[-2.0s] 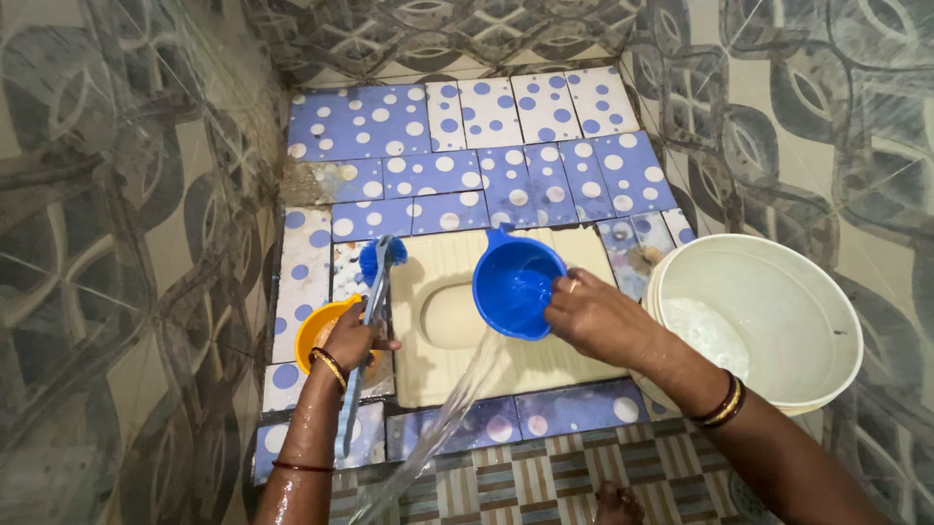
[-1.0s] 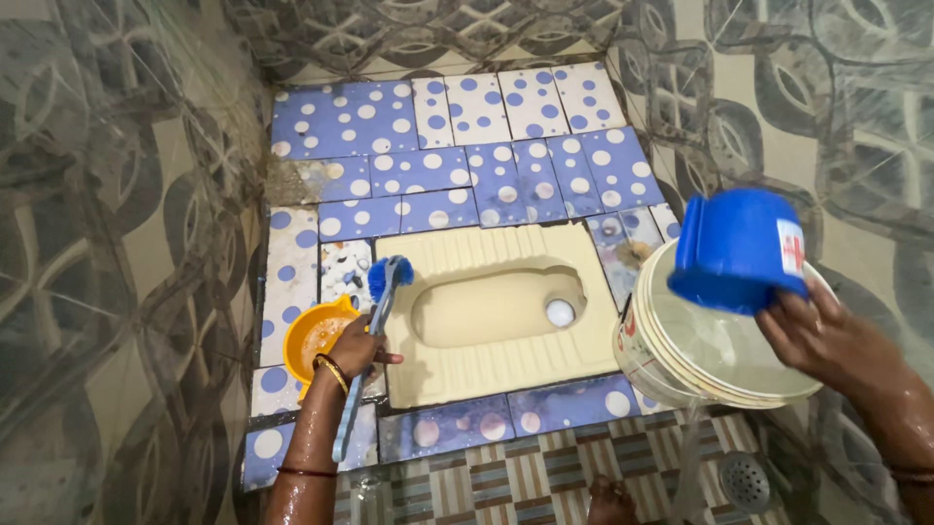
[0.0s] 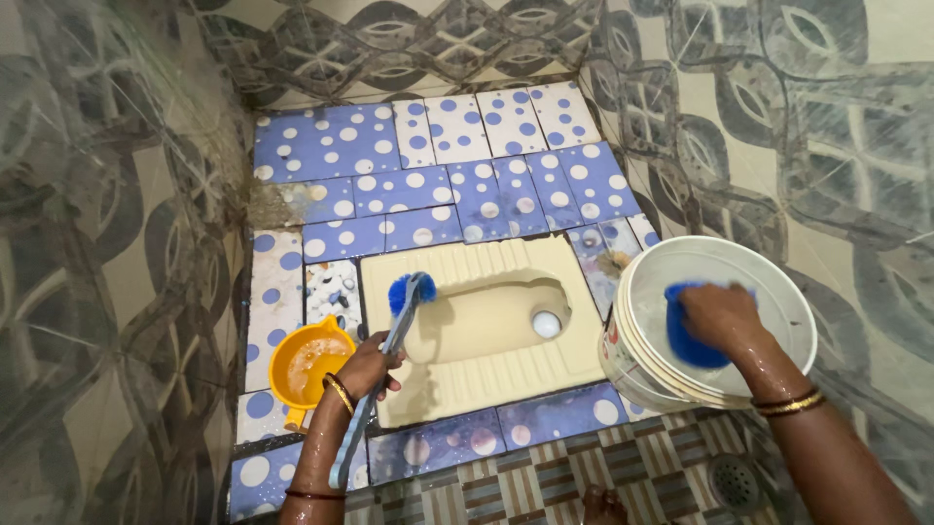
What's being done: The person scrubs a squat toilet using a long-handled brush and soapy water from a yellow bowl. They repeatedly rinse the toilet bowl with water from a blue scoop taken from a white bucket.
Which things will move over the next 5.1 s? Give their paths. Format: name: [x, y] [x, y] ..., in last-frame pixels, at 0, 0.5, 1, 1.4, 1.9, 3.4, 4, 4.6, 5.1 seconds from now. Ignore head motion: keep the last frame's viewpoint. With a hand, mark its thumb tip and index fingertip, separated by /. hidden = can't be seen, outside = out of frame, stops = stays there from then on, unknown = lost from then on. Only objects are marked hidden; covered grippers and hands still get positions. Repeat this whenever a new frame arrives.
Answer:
blue plastic scoop: [698, 327] [704, 200] [572, 130] [658, 150] [655, 349] stops
long-handled blue toilet brush: [384, 359] [389, 361] [426, 266] [424, 236] [441, 248] [493, 309] [446, 335] [455, 325] [548, 315]
left hand: [399, 360]/[395, 338] [406, 360]/[404, 339] [444, 252]/[445, 255] [437, 239]/[418, 234] [443, 250]/[450, 256] [340, 395]/[342, 387] stops
right hand: [692, 318]/[690, 312] [678, 231]/[677, 233] [521, 177]/[523, 175] [587, 182]/[584, 184] [527, 300]/[530, 272] [520, 361]/[520, 331] [480, 391]/[474, 355] [475, 381]/[476, 348] [540, 360]/[558, 335]

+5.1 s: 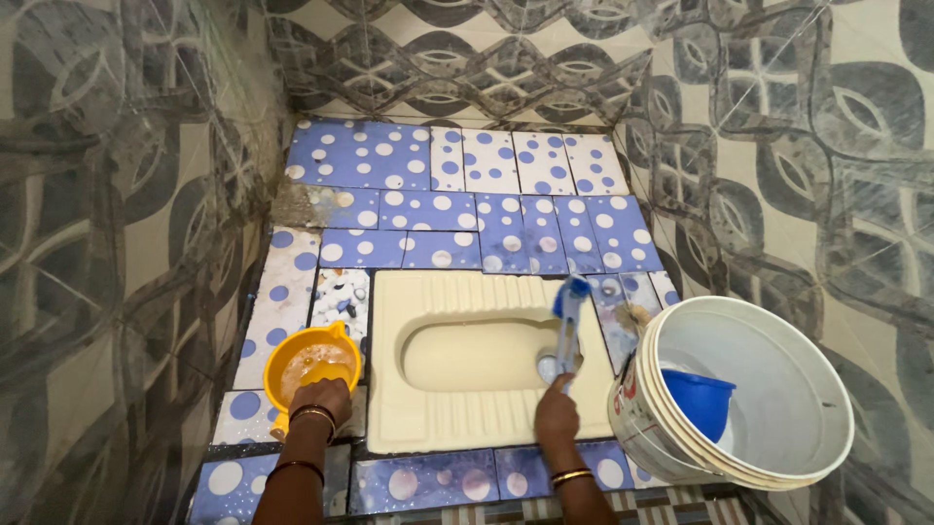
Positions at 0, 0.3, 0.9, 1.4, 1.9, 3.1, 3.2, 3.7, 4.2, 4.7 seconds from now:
long-handled blue toilet brush: [566, 350] [435, 359] [530, 345] [546, 329] [450, 345] [577, 346] [564, 346] [509, 337] [449, 331] [563, 344]
right hand: [553, 397]/[574, 373] [460, 428]/[460, 388] [516, 398]/[538, 371] [537, 382]/[558, 356] [464, 411]/[469, 376] [558, 394]/[582, 372] [544, 396]/[570, 374] [514, 400]/[525, 368] [455, 394]/[462, 359] [554, 399]/[575, 365]

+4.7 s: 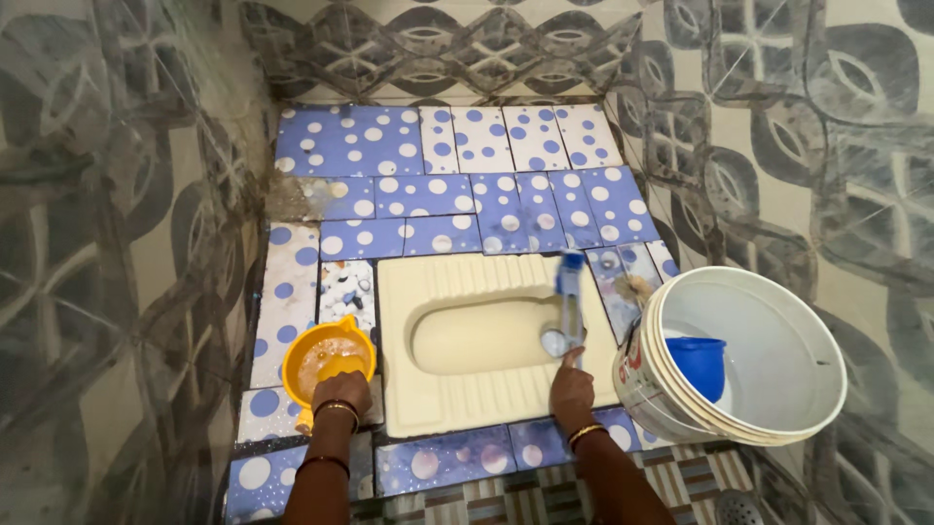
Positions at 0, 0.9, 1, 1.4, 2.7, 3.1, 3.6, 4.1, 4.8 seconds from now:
long-handled blue toilet brush: [571, 319] [569, 322] [553, 345] [557, 350] [567, 328] [544, 341] [554, 335] [586, 352] [528, 347]
right hand: [564, 373]/[583, 339] [556, 365]/[575, 343] [543, 361]/[546, 354] [569, 345]/[566, 342] [564, 316]/[566, 316] [536, 334]/[538, 334] [547, 326]/[553, 328] [585, 362]/[583, 352] [515, 347]/[515, 345]

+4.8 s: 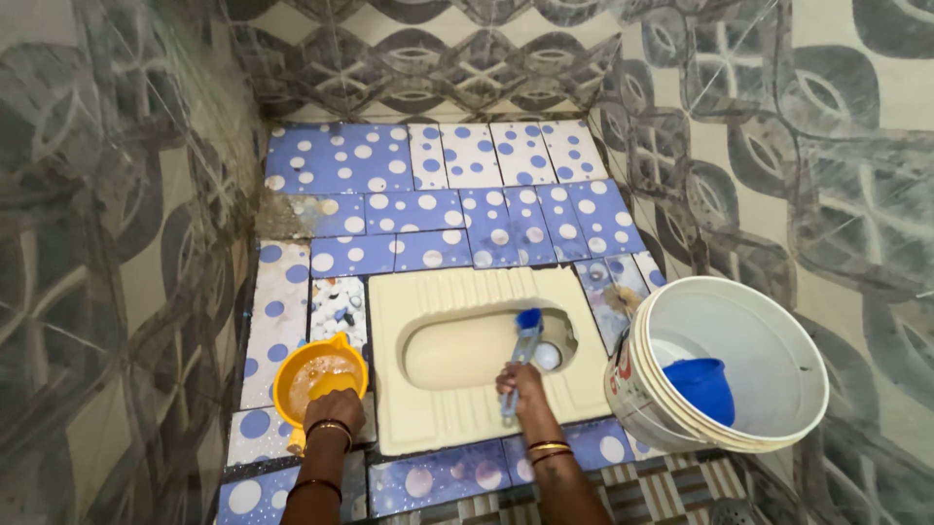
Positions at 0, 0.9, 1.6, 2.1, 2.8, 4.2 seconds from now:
long-handled blue toilet brush: [520, 362] [441, 387] [457, 385] [448, 394] [546, 366] [540, 365]
right hand: [507, 362]/[506, 360] [444, 400]/[441, 391] [457, 399]/[456, 395] [450, 408]/[443, 397] [541, 372]/[535, 360] [523, 395]/[529, 386]

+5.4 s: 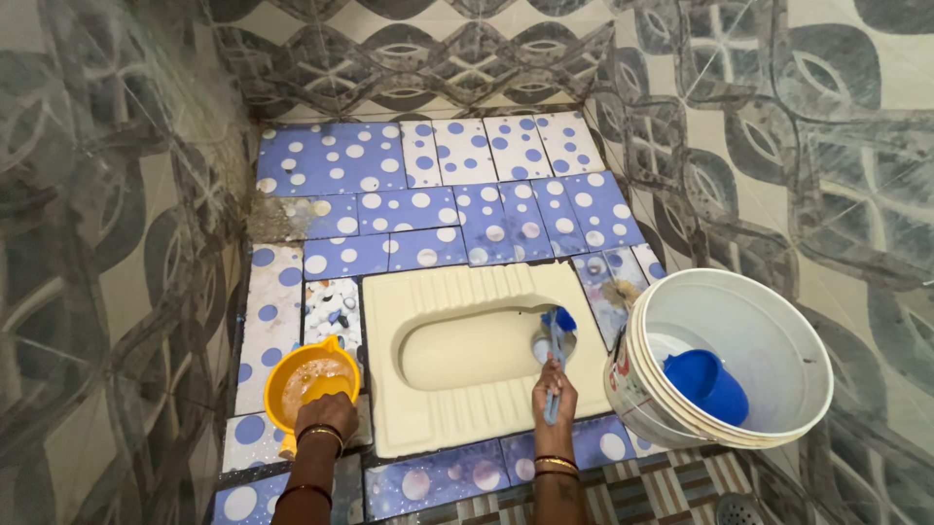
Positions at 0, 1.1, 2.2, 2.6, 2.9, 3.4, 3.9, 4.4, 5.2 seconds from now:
long-handled blue toilet brush: [555, 362] [549, 387] [560, 375] [552, 383] [547, 367] [552, 363] [557, 376] [564, 372] [547, 376]
right hand: [559, 361]/[549, 346] [536, 391]/[532, 398] [546, 387]/[549, 381] [538, 401]/[543, 396] [533, 376]/[537, 372] [542, 370]/[547, 369] [543, 391]/[549, 383] [555, 413]/[568, 391] [537, 379]/[538, 378]

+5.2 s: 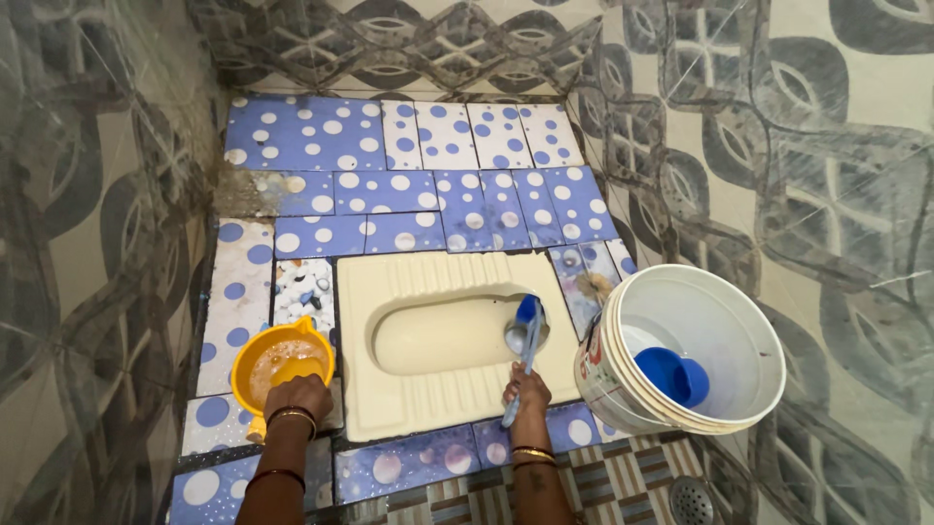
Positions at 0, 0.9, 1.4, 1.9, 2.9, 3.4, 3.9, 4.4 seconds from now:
blue plastic scoop: [671, 376] [671, 376] [671, 376] [671, 376] [649, 373] [675, 318] [672, 226] [668, 253]
long-handled blue toilet brush: [524, 359] [493, 377] [503, 359] [465, 333] [450, 407] [450, 409] [441, 404] [438, 399]
left hand: [319, 389]/[316, 393] [317, 387]/[314, 389] [317, 390]/[314, 393] [422, 336]/[398, 341] [460, 413]/[466, 414] [459, 414]/[465, 412] [450, 407]/[456, 407] [444, 402]/[452, 400]
right hand: [514, 361]/[515, 360] [472, 379]/[486, 383] [480, 354]/[489, 355] [444, 351]/[459, 350] [632, 367]/[640, 357] [692, 306]/[696, 299] [690, 222]/[696, 199] [671, 238]/[672, 211]

